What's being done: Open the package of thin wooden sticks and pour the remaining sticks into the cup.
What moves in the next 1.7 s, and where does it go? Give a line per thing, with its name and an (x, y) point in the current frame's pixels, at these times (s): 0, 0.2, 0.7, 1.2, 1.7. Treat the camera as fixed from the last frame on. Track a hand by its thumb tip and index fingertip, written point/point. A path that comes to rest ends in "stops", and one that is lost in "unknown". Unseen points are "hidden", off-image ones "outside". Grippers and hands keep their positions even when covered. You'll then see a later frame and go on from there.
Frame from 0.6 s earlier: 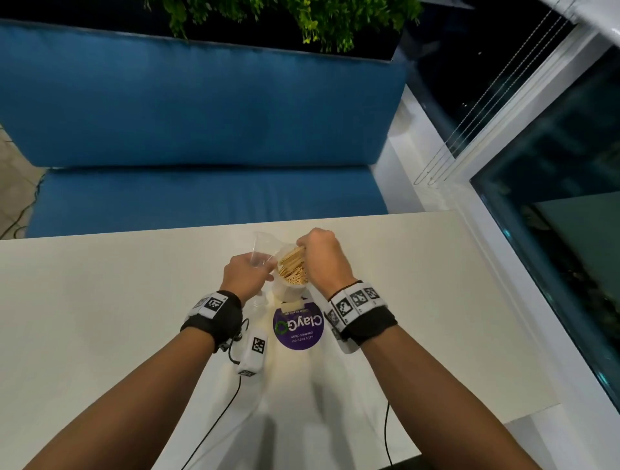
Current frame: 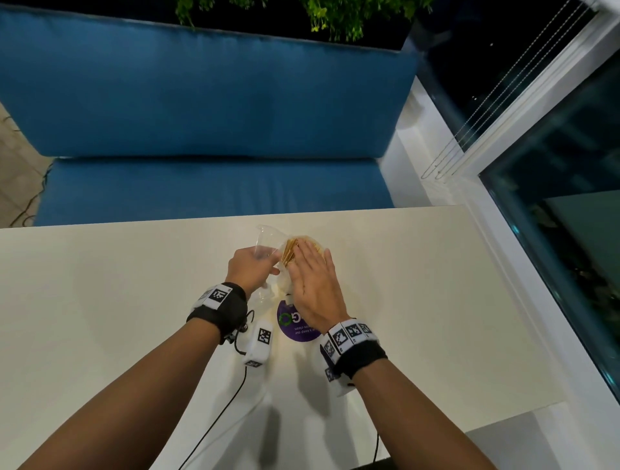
clear plastic package: (269, 242) (268, 244) (257, 251) (319, 325) (392, 319)
bunch of thin wooden sticks: (291, 250) (304, 253) stops
left hand: (282, 249)/(278, 253) (280, 251)/(277, 254) (268, 246)/(262, 251) (316, 279)/(322, 278) (388, 298)/(377, 296)
right hand: (296, 266)/(296, 244) (283, 266)/(286, 242) (310, 266)/(308, 251) (346, 342)/(338, 343) (408, 327)/(405, 324)

